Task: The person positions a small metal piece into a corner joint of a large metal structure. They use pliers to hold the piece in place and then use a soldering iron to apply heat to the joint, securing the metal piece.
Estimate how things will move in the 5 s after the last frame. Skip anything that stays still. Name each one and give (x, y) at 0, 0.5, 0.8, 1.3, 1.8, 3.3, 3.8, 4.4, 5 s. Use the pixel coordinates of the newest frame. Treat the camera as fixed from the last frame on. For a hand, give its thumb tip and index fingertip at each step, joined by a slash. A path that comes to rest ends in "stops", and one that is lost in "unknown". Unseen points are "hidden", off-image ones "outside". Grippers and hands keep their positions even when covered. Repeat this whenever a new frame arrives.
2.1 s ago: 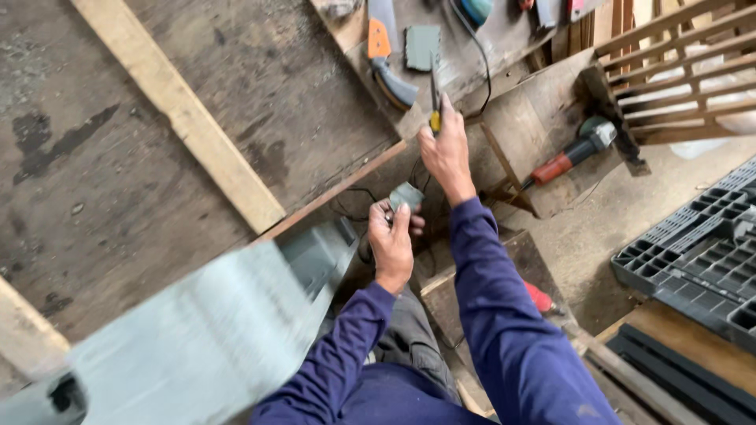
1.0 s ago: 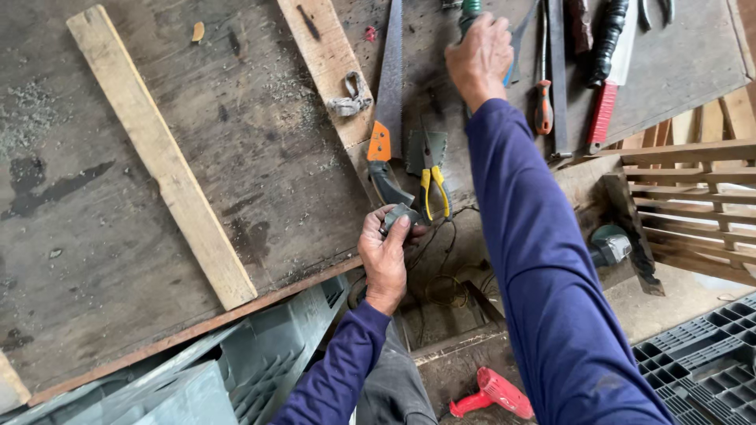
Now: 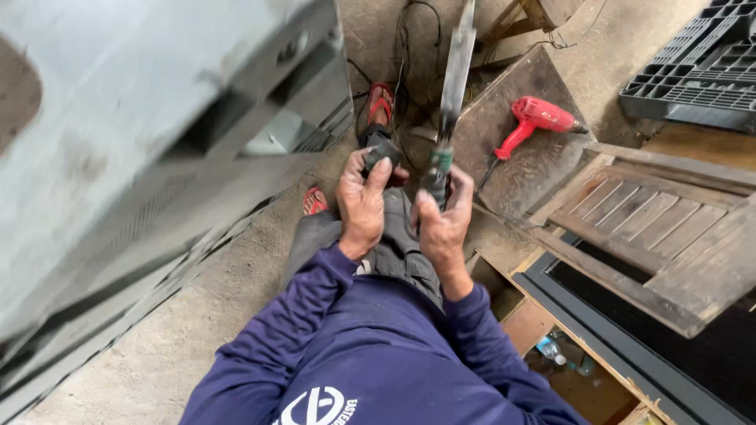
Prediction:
small grey patch piece: (382, 157) (275, 257) (216, 348) outside (100, 418) (118, 359) (114, 358) (112, 356) (107, 357)
green-handled soldering iron: (446, 128) (349, 242) (287, 308) outside (99, 398) (76, 402) (75, 400) (72, 397) (79, 404)
left hand: (385, 161)/(386, 154) (280, 268)/(287, 264) (217, 354)/(219, 341) outside (102, 424)/(103, 418) (118, 368)/(123, 364) (113, 367)/(120, 362) (113, 367)/(119, 361) (107, 364)/(112, 359)
right hand: (423, 187)/(443, 163) (371, 291)/(379, 263) (334, 329)/(330, 299) outside/(192, 412) (145, 394)/(128, 378) (121, 407)/(99, 394) (118, 405)/(99, 390) (118, 402)/(96, 388) (120, 412)/(107, 394)

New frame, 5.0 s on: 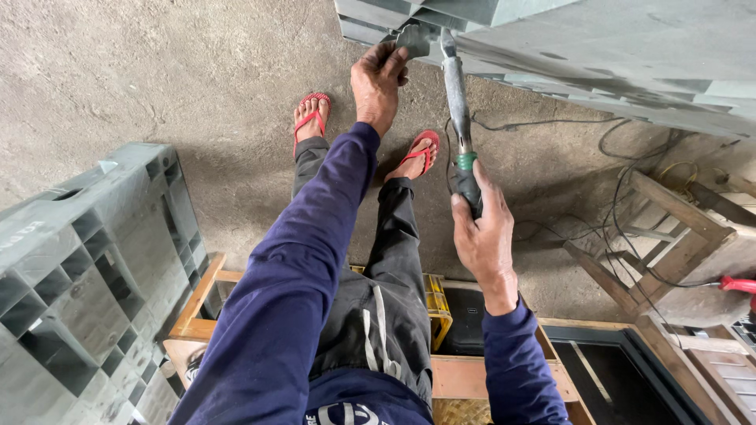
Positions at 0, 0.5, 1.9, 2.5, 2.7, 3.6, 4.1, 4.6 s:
green-handled soldering iron: (463, 133) (464, 143) (453, 105) (463, 96) stops
left hand: (403, 49)/(405, 48) (405, 40)/(408, 46) (403, 32)/(405, 40) (405, 39)/(407, 40) stops
right hand: (458, 195)/(477, 160) (458, 204)/(479, 171) (460, 171)/(474, 126) (475, 154)/(485, 113) (473, 151)/(483, 110) (483, 146)/(491, 105) (479, 145)/(489, 105) (476, 147)/(487, 107)

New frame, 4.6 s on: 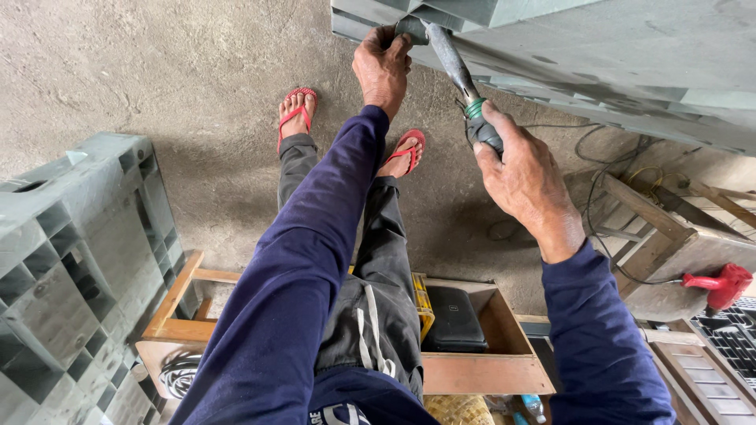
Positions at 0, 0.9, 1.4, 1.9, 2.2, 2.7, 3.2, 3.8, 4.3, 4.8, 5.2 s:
small grey patch piece: (410, 31) (419, 36) (423, 39) (427, 19) (420, 27) (431, 43) (443, 45) (446, 42) (448, 52) (451, 43) (451, 43)
green-handled soldering iron: (468, 89) (467, 103) (467, 113) (494, 156) (481, 136) (476, 135) (468, 133) (472, 133) (474, 147) (467, 143) (462, 144)
left hand: (405, 35)/(405, 34) (413, 35)/(410, 37) (418, 39)/(417, 42) (419, 18)/(414, 24) (412, 28)/(404, 30) (426, 45)/(414, 45) (434, 42)/(438, 29) (438, 63)/(450, 33) (439, 71)/(452, 43) (437, 64)/(454, 35) (438, 69)/(456, 37)
right hand: (476, 144)/(487, 104) (467, 161)/(482, 125) (466, 175)/(483, 138) (483, 218)/(494, 194) (473, 191)/(499, 164) (471, 192)/(486, 166) (459, 186)/(480, 159) (459, 190)/(488, 156) (461, 197)/(487, 168) (450, 194)/(478, 164) (445, 191)/(470, 164)

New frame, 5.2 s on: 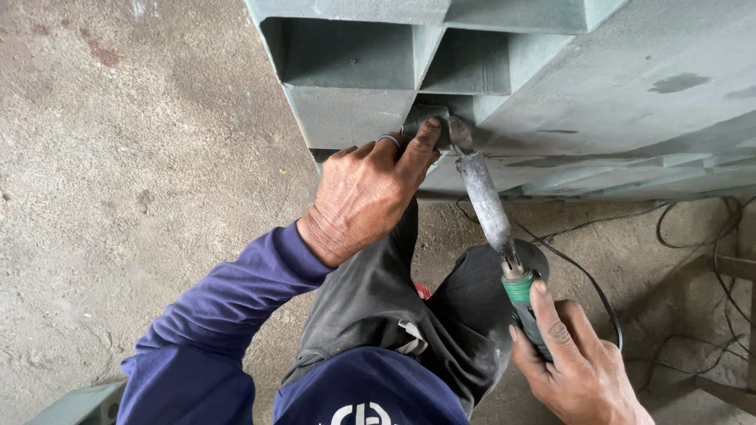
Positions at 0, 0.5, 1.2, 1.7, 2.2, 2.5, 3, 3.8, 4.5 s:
green-handled soldering iron: (507, 255) (524, 252) (513, 253) (509, 253) (521, 250) (521, 251) (521, 230) (525, 226) (530, 229)
left hand: (423, 164)/(431, 109) (413, 164)/(427, 110) (413, 159)/(423, 106) (408, 162)/(425, 108) (402, 161)/(420, 106) (400, 158)/(420, 108) (396, 165)/(418, 111) (410, 156)/(416, 117) (402, 157)/(416, 114)
right hand: (515, 338)/(541, 281) (536, 340)/(561, 282) (525, 338)/(549, 275) (520, 333)/(542, 276) (532, 330)/(557, 277) (538, 334)/(559, 277) (550, 314)/(564, 254) stops

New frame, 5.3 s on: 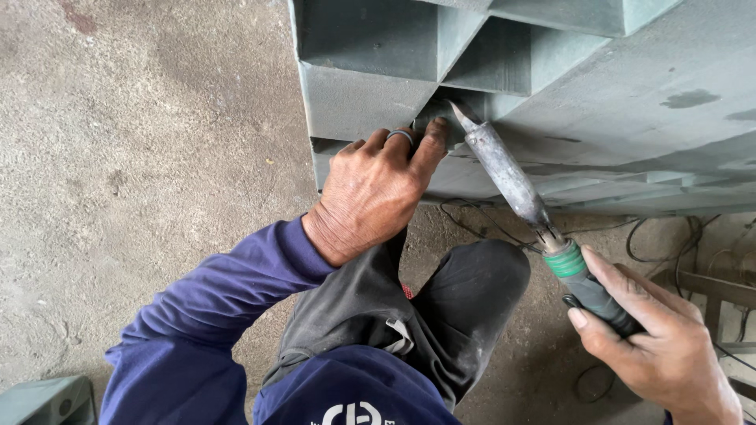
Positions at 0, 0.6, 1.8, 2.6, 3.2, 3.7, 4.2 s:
green-handled soldering iron: (545, 229) (560, 216) (559, 223) (555, 220) (558, 231) (550, 230) (554, 224)
left hand: (410, 159)/(434, 113) (413, 158)/(441, 110) (413, 159)/(443, 110) (408, 160)/(435, 113) (420, 159)/(437, 121) (435, 161)/(435, 131) (421, 163)/(426, 129)
right hand: (580, 320)/(594, 256) (604, 298)/(615, 230) (601, 304)/(611, 239) (594, 311)/(605, 238) (590, 318)/(602, 244) (581, 319)/(592, 246) (589, 315)/(603, 242)

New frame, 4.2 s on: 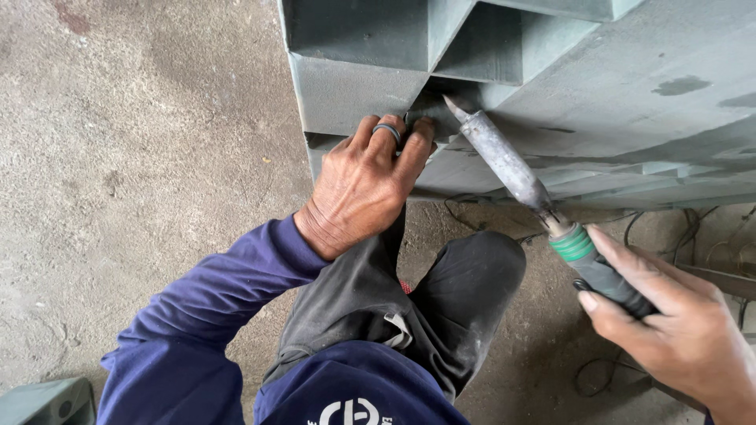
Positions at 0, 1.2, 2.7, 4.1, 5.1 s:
small grey patch piece: (430, 118) (423, 124) (420, 121) (417, 116) (412, 112)
left hand: (417, 156)/(422, 121) (402, 162)/(417, 130) (402, 160)/(417, 124) (400, 153)/(420, 112) (394, 149)/(411, 113)
right hand: (584, 304)/(598, 233) (594, 298)/(595, 226) (609, 303)/(602, 233) (606, 294)/(602, 224) (618, 287)/(604, 216)

